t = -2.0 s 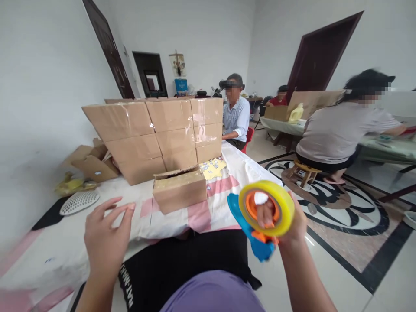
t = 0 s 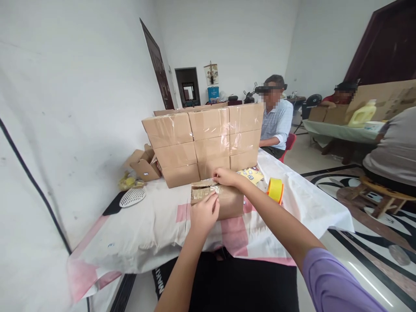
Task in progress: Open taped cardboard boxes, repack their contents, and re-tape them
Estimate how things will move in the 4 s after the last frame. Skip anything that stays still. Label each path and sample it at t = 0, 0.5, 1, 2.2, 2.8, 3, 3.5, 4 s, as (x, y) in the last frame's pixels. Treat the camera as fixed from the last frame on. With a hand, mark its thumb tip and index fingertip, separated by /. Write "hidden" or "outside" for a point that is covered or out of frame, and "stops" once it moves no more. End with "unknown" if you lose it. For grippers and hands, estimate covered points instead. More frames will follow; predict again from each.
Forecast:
small cardboard box with torn flaps: (220, 199) (218, 200) (211, 204) (207, 198) (202, 211) (203, 206) (214, 189) (220, 189)
small blue and white label sticker: hidden hidden hidden (247, 167) (249, 158) (264, 158) (241, 204) (234, 205)
left hand: (216, 200)/(219, 194) (219, 208)/(219, 197) (208, 211)/(200, 198) (202, 219)/(207, 210) (204, 231)/(208, 229) (199, 226)/(202, 219) (208, 209)/(204, 193) (213, 205)/(210, 191)
right hand: (213, 180)/(214, 182) (211, 182)/(213, 177) (233, 186)/(229, 175) (251, 173)/(248, 173) (250, 155)/(249, 157) (263, 155)/(266, 154) (246, 202)/(247, 206) (239, 203)/(239, 202)

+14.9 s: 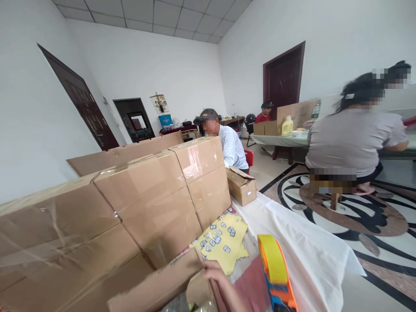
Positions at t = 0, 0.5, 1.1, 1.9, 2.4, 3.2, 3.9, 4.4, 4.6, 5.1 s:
small cardboard box covered in shiny tape: (166, 290) (186, 286) outside outside outside outside outside outside outside (196, 305)
right hand: (209, 303)/(196, 283) (197, 302)/(190, 298) (214, 279)/(203, 266) (200, 264)/(199, 268) (193, 253)/(197, 255) (189, 283)/(187, 290) (189, 268)/(191, 279) (186, 292)/(178, 306) (183, 283)/(187, 297) (182, 288)/(182, 302)

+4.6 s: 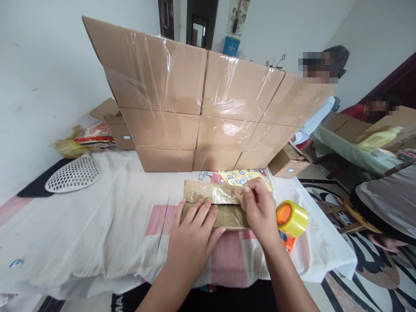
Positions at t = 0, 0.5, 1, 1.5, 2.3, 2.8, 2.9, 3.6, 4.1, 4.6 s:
small cardboard box covered in shiny tape: (216, 205) (221, 208) (225, 205) (229, 205) (228, 208) (225, 207) (226, 207) (227, 208) (229, 206) (223, 206)
crumpled piece of old brownish tape: hidden hidden hidden hidden (224, 195) (214, 186) (215, 186) (217, 191) (220, 192) (202, 187)
left hand: (221, 222)/(217, 207) (226, 222)/(226, 209) (237, 213)/(229, 198) (231, 194)/(240, 196) (222, 188)/(226, 187) (214, 178)/(215, 177) (214, 178)/(215, 177) (229, 191)/(214, 192) (224, 189)/(216, 195) (208, 181)/(204, 192)
right hand: (244, 186)/(242, 195) (246, 188)/(241, 195) (247, 216)/(235, 203) (260, 192)/(252, 183) (245, 191)/(237, 186) (244, 191)/(236, 185) (244, 192)/(237, 186) (246, 195)/(237, 189) (233, 197)/(231, 181) (233, 199)/(230, 183)

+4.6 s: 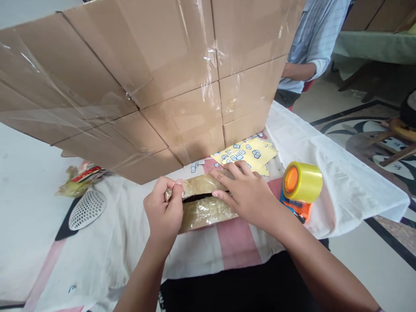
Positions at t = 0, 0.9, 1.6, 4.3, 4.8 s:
crumpled piece of old brownish tape: (170, 193) (162, 194) (183, 203) hidden hidden
left hand: (177, 183)/(175, 197) (162, 185)/(156, 198) (190, 199)/(191, 199) (143, 206)/(136, 201) (199, 193)/(202, 196)
right hand: (213, 191)/(210, 172) (217, 196)/(211, 174) (198, 201)/(188, 187) (249, 195)/(254, 154) (226, 205)/(218, 170)

